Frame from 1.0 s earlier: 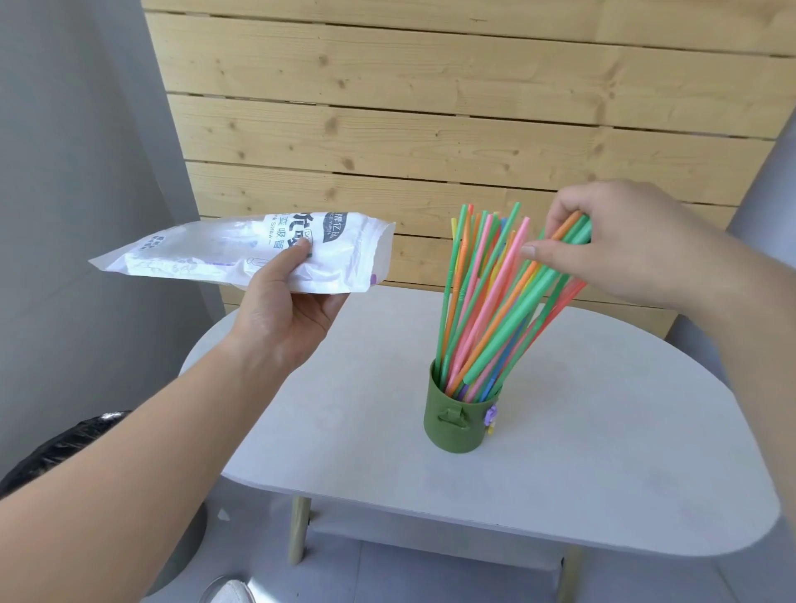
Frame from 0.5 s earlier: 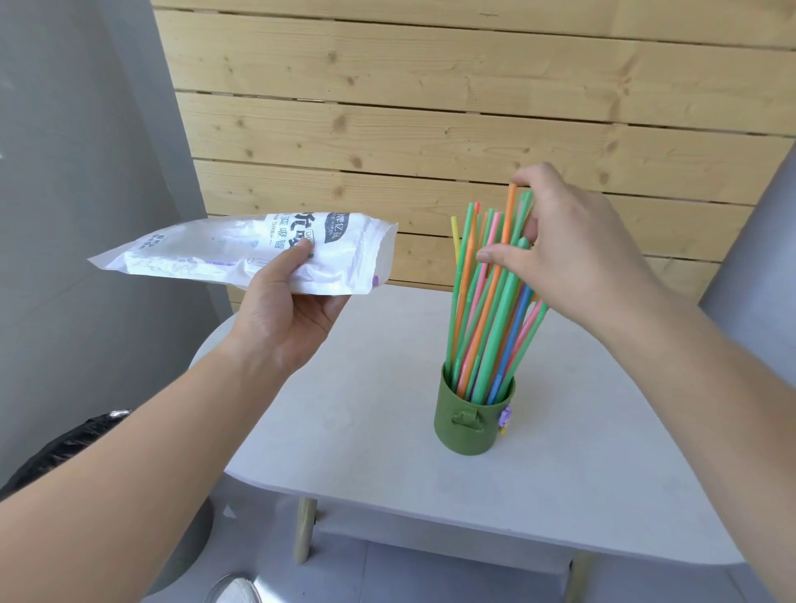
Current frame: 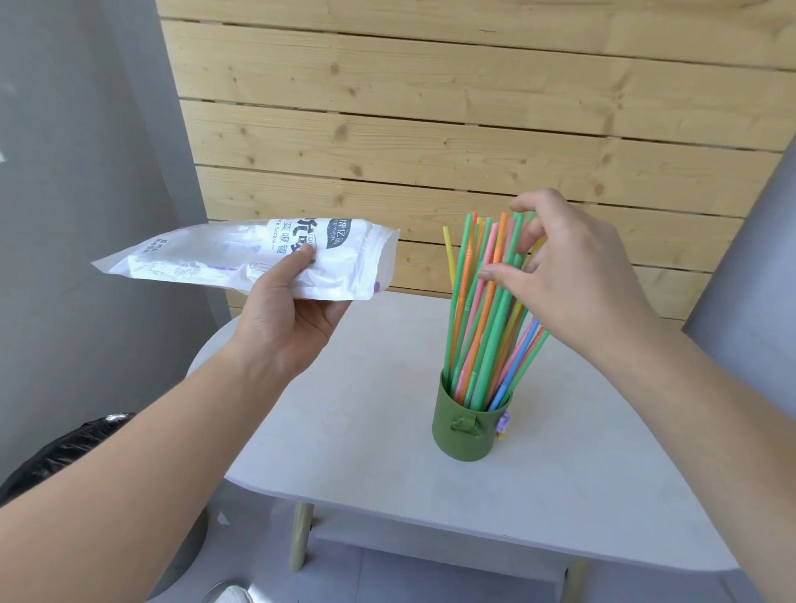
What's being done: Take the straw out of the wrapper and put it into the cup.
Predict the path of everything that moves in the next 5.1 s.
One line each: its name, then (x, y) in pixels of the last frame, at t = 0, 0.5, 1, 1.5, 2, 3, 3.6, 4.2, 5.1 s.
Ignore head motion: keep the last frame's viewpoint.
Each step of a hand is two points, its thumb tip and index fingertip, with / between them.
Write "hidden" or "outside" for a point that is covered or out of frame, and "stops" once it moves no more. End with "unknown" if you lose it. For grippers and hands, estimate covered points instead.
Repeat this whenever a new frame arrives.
white plastic straw wrapper: (252, 257) (258, 251) (253, 165) (315, 144) (337, 144) (241, 163) (242, 209) (262, 225) (283, 234)
bunch of purple and yellow straws: hidden hidden (260, 191) (365, 227) (387, 252) (336, 251) (464, 259) (582, 292) (525, 337)
left hand: (329, 253)/(337, 250) (330, 242)/(337, 241) (372, 228)/(385, 215) (403, 237)/(404, 224) (370, 203)/(403, 204) (341, 227)/(347, 192) (302, 228)/(304, 205) (327, 243)/(327, 228) (345, 257)/(347, 236)
right hand: (478, 269)/(509, 207) (496, 225)/(532, 189) (472, 264)/(398, 310) (434, 295)/(390, 331) (412, 307)/(402, 332) (417, 295)/(409, 294) (514, 266)/(513, 258) (695, 285)/(641, 274) (547, 308)/(556, 301)

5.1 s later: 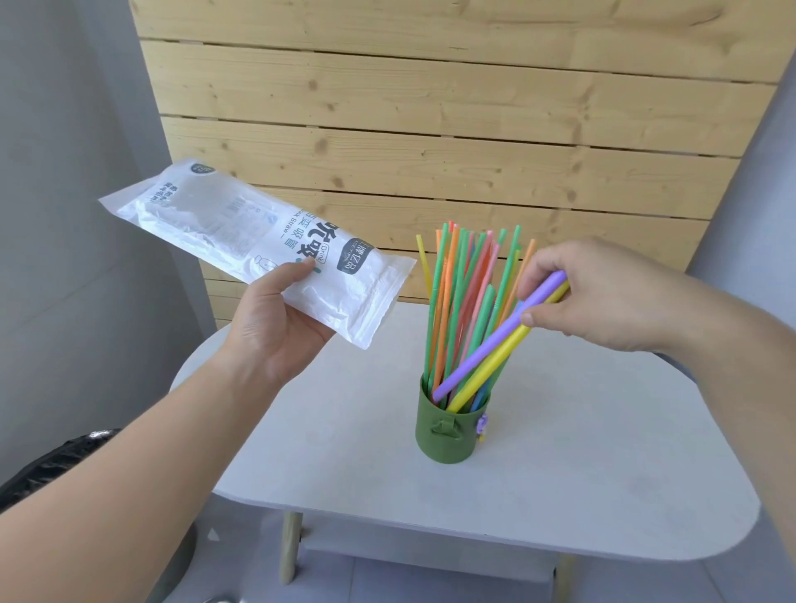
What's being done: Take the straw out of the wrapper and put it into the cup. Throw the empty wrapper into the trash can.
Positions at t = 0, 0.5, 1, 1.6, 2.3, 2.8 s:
white plastic straw wrapper: (261, 246) (260, 244) (260, 244) (262, 245) (155, 281) (19, 513)
bunch of purple and yellow straws: (501, 341) (479, 342) (470, 353) stops
left hand: (322, 267)/(325, 247) (320, 267)/(324, 245) (318, 268)/(322, 244) (315, 261)/(320, 243) (163, 279)/(203, 268) (25, 511)/(51, 516)
right hand: (517, 312)/(525, 305) (488, 298)/(498, 263) (477, 289)/(465, 259) (501, 240)/(513, 233) (269, 292)/(255, 307) (64, 451)/(81, 483)

